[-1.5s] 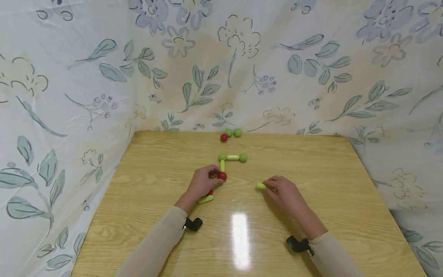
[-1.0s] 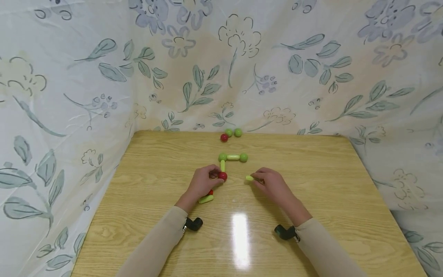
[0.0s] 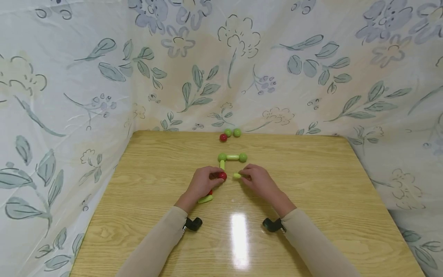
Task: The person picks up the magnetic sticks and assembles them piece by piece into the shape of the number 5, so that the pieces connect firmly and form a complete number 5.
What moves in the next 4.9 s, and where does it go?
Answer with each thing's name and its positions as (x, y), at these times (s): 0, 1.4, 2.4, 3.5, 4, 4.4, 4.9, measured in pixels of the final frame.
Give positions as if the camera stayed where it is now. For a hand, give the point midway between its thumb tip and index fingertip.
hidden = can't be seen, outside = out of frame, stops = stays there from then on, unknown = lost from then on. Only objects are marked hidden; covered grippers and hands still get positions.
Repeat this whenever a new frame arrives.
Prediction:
green magnetic ball: (237, 132) (237, 132) (237, 132) (236, 134) (243, 137) (247, 140) (250, 142)
right hand: (241, 177) (235, 177) (249, 141) (238, 134) (242, 138) (247, 138) (252, 143)

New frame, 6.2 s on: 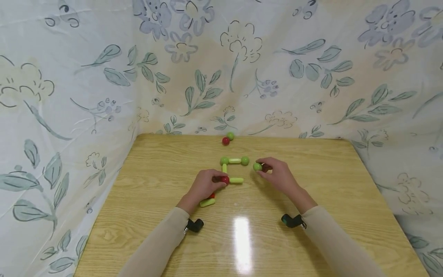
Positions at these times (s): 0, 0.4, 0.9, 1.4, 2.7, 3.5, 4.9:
green magnetic ball: (258, 167) (252, 177) (249, 180) stops
red magnetic stick: (212, 196) (212, 196) (212, 196) (212, 196) (208, 198) (223, 196) (249, 192)
left hand: (228, 181) (229, 181) (229, 181) (229, 181) (207, 198) (225, 199) (252, 195)
right hand: (258, 168) (254, 178) (249, 181) stops

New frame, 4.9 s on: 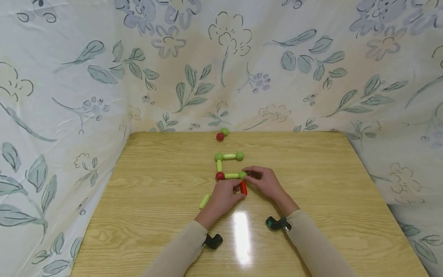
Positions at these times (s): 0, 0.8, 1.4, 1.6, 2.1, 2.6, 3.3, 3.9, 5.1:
red magnetic ball: (220, 137) (220, 137) (220, 137) (220, 137) (220, 138) (215, 143) (213, 147) (225, 171) (243, 199)
left hand: (247, 191) (243, 185) (217, 139) (220, 137) (220, 138) (218, 141) (215, 148) (228, 172) (245, 202)

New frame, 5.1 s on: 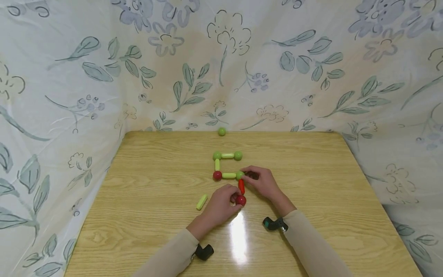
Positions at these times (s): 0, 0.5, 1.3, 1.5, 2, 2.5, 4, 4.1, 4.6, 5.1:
light green magnetic stick: (201, 202) (201, 202) (201, 202) (201, 202) (201, 202) (203, 201) (230, 199) stops
left hand: (243, 203) (235, 184) (222, 176) (220, 175) (211, 184) (205, 203) (232, 200) (232, 200) (232, 198) (221, 164)
right hand: (242, 175) (242, 175) (242, 175) (242, 175) (253, 169) (251, 186) (243, 199) stops

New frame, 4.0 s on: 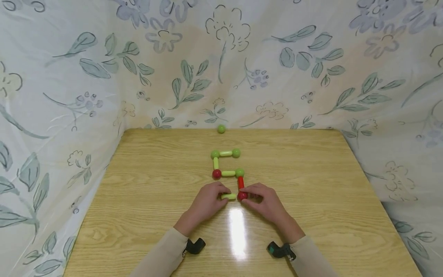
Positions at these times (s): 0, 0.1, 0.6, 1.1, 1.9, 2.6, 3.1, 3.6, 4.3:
green magnetic ball: (221, 129) (221, 129) (221, 129) (221, 129) hidden hidden (215, 140) (211, 152) (211, 179)
left hand: (231, 198) (231, 198) (231, 196) (220, 162) (224, 132) (219, 138) (218, 140) (214, 153) (214, 180)

